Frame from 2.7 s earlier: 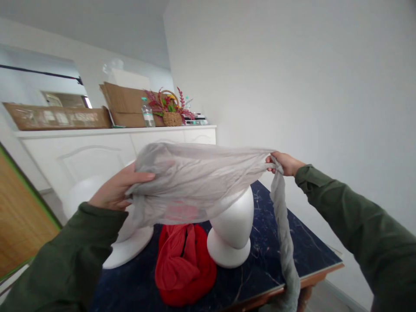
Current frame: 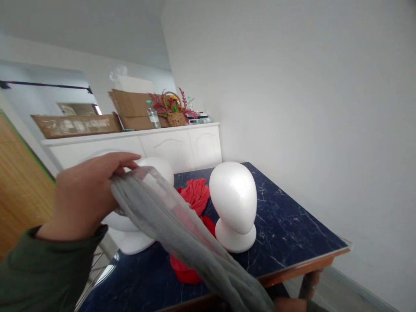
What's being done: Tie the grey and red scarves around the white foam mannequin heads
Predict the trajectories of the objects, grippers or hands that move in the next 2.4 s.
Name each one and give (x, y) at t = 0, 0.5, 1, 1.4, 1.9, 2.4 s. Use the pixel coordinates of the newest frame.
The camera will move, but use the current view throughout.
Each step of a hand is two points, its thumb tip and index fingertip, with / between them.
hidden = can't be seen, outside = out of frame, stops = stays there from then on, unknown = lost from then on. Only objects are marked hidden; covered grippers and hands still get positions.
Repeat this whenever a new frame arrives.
grey scarf: (185, 234) (279, 158) (200, 187) (214, 233) (244, 253) (248, 251)
left hand: (140, 172)/(140, 158) (151, 159)/(141, 166) (171, 174)/(177, 169) (203, 245)/(206, 240) (241, 251)/(245, 252) (248, 273)/(252, 255)

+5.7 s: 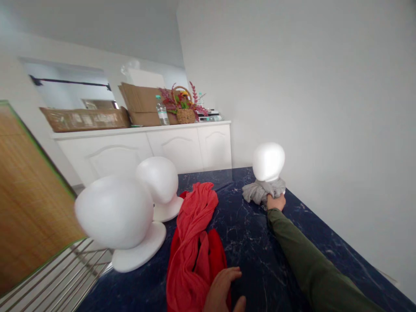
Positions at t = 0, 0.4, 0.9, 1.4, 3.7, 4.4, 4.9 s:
sheer coral-red scarf: (192, 232) (192, 232) (192, 225) (204, 232) (309, 247) (350, 276) outside
white foam mannequin head: (119, 218) (119, 218) (119, 218) (119, 218) (118, 219) (219, 238) (231, 239)
left hand: (237, 298)/(239, 275) (228, 293)/(233, 281) (186, 236)/(186, 238) (219, 268)/(221, 259) (161, 249)/(148, 232) (225, 267)/(213, 244) (226, 278)/(216, 248)

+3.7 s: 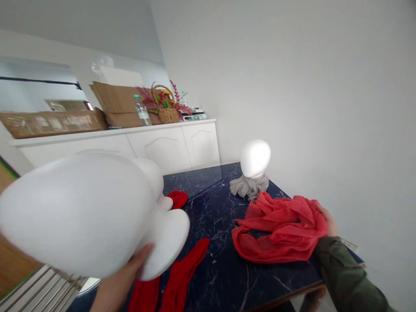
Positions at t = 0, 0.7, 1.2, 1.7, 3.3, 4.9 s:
sheer coral-red scarf: (286, 227) (316, 245) (412, 281) outside outside outside
white foam mannequin head: (98, 217) (197, 223) (208, 223) (202, 251) stops
left hand: (147, 244)/(134, 231) (211, 253)/(200, 235) (212, 262)/(203, 238) (180, 290)/(180, 272) outside outside/(168, 260)
right hand: (315, 207)/(312, 203) (368, 221)/(356, 214) outside/(413, 249) outside (271, 263)/(250, 247) outside/(251, 286)

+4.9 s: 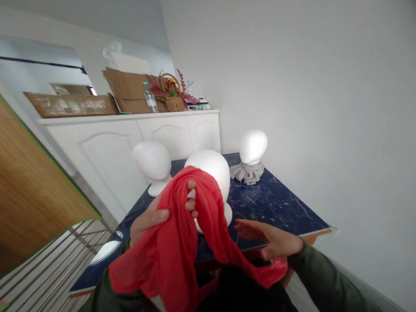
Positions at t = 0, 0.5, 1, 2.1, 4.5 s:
sheer coral-red scarf: (182, 221) (147, 239) (177, 142) (195, 230) (208, 232)
right hand: (261, 264)/(238, 228) (213, 309)/(205, 301) (240, 129)/(238, 131) (233, 212)/(230, 209) (210, 249)/(213, 233)

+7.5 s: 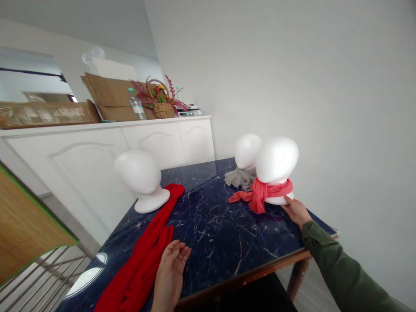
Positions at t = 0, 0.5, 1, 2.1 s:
sheer coral-red scarf: (260, 192) (261, 196) (257, 194) (246, 184)
white foam mannequin head: (276, 166) (280, 170) (276, 168) (261, 162)
right hand: (284, 197)/(285, 195) (286, 199)/(292, 196) (281, 197)/(283, 195) (268, 188)/(271, 184)

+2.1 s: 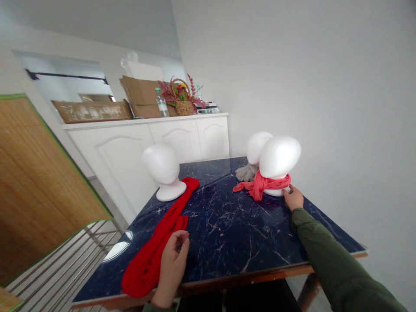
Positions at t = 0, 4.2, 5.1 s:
deep red scarf: (159, 243) (208, 195) (238, 209)
left hand: (189, 238)/(187, 233) (129, 229)/(130, 231) (183, 210)/(184, 210)
right hand: (284, 189)/(288, 186) (265, 184)/(255, 165) (235, 206)/(239, 197)

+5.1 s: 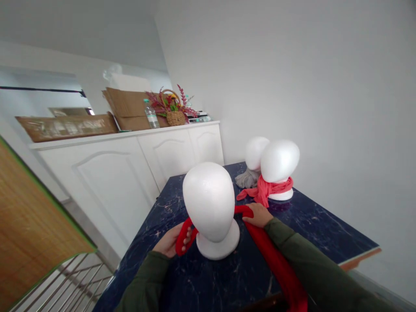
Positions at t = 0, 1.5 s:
deep red scarf: (250, 221) (215, 259)
right hand: (244, 217)/(245, 207) (226, 244)/(234, 242)

